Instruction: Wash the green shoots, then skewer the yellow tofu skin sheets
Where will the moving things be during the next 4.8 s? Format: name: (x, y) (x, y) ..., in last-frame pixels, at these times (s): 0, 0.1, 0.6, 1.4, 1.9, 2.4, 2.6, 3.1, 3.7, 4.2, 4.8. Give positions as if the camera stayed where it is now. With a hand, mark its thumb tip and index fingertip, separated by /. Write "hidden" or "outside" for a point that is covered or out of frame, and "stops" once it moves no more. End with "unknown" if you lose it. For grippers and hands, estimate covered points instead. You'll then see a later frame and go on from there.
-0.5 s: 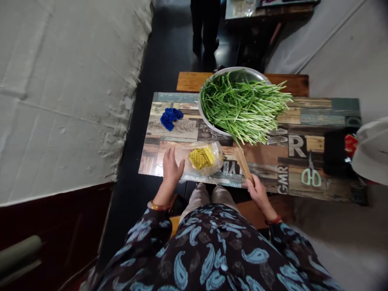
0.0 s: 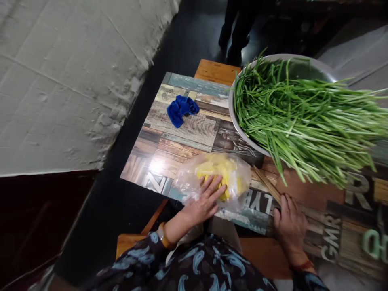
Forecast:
bundle of bamboo skewers: (269, 187) (271, 186) (273, 175) (270, 197) (265, 180) (264, 178) (273, 173) (279, 191) (282, 188) (283, 191) (284, 186)
clear plastic bag of tofu sheets: (215, 178) (215, 176) (208, 179) stops
left hand: (216, 204)/(224, 187) (212, 201)/(222, 186) (210, 199)/(213, 184) (275, 272)/(268, 239) (290, 218)/(280, 212) (276, 207)/(273, 199) (270, 206)/(266, 195) (254, 212)/(258, 205) (259, 205)/(256, 199) (260, 213)/(256, 208) (204, 236)/(203, 237)
right hand: (276, 208)/(284, 194) (277, 208)/(284, 195) (283, 209)/(285, 197) (274, 257)/(267, 236) (274, 228)/(268, 210) (272, 212)/(265, 200) (285, 209)/(281, 196) (274, 203)/(270, 195) (268, 205)/(266, 195) (270, 203)/(268, 193) (293, 209)/(289, 194)

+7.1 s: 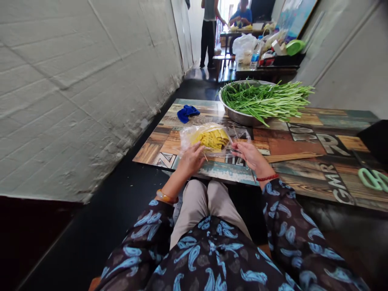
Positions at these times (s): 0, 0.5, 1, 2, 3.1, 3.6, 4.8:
yellow scored tofu skin sheet: hidden hidden hidden hidden (219, 136) (223, 136) (232, 137)
single bamboo skewer: (236, 136) (246, 141) (244, 133) (232, 132) (246, 133) (245, 133) hidden
left hand: (202, 159)/(205, 148) (204, 170)/(198, 151) (196, 154)/(185, 144) (193, 133)/(192, 131) (223, 133)/(221, 128) (225, 145)/(220, 141) (233, 138)/(231, 131)
right hand: (235, 144)/(234, 147) (235, 149)/(232, 149) (234, 137)/(235, 137) (236, 140)/(233, 141) stops

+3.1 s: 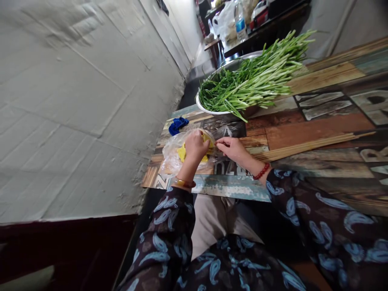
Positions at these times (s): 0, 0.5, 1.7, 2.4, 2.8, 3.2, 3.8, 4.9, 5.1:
clear plastic bag of tofu sheets: (193, 149) (192, 153) (186, 154) stops
yellow scored tofu skin sheet: (205, 145) (200, 149) (186, 163) (185, 133) (182, 136) (183, 137) (185, 136) (189, 137) (189, 137)
single bamboo skewer: (230, 135) (227, 136) hidden (202, 143) (198, 149) stops
left hand: (208, 140)/(205, 135) (202, 160)/(200, 154) (181, 168)/(189, 152) (184, 132)/(185, 127) (182, 135)/(183, 128) (183, 136)/(183, 129) (184, 136)/(185, 128) (186, 136)/(187, 131) (186, 137)/(188, 131)

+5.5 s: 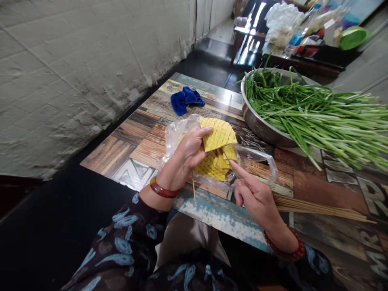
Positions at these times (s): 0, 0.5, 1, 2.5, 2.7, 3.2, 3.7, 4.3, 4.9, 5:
yellow scored tofu skin sheet: (218, 133) (218, 133) (219, 133) (221, 130) (222, 130) (224, 130) (224, 130) stops
left hand: (216, 131)/(219, 123) (217, 131)/(220, 123) (219, 132)/(222, 123) (232, 141)/(226, 125) (233, 142)/(226, 124) (237, 142)/(227, 124) (232, 136)/(229, 121) (234, 139)/(231, 127) (235, 139)/(232, 125) (236, 141)/(232, 127)

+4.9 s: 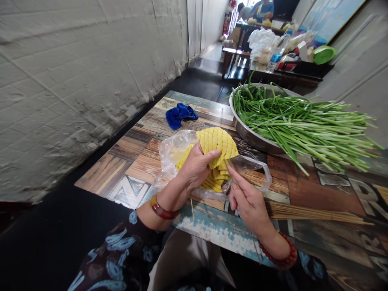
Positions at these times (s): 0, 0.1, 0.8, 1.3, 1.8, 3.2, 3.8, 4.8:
left hand: (226, 152)/(223, 138) (227, 153)/(223, 140) (229, 156)/(224, 141) (228, 154)/(227, 143) (223, 148)/(224, 143) (225, 150)/(223, 143) (228, 152)/(226, 144) (229, 155)/(228, 146)
right hand: (232, 185)/(227, 166) (233, 185)/(227, 166) (232, 183)/(224, 175) (232, 182)/(224, 175) (232, 183)/(222, 173) (232, 186)/(224, 167) (232, 182)/(223, 175) (232, 182)/(223, 174)

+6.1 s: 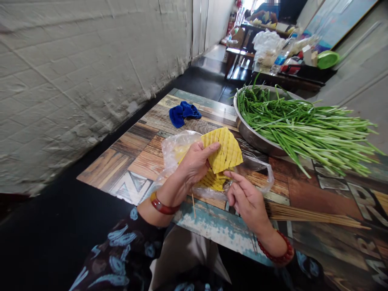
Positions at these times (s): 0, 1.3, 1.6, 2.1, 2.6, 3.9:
yellow scored tofu skin sheet: (222, 150) (226, 154) (228, 154) (229, 155) (223, 152) (224, 153)
left hand: (225, 145)/(226, 142) (232, 150)/(233, 148) (232, 151)/(234, 150) (232, 152)/(235, 150) (218, 138)/(226, 139) (224, 145)/(228, 144)
right hand: (233, 183)/(224, 174) (233, 181)/(226, 178) (233, 181)/(227, 180) (233, 179)/(228, 181) stops

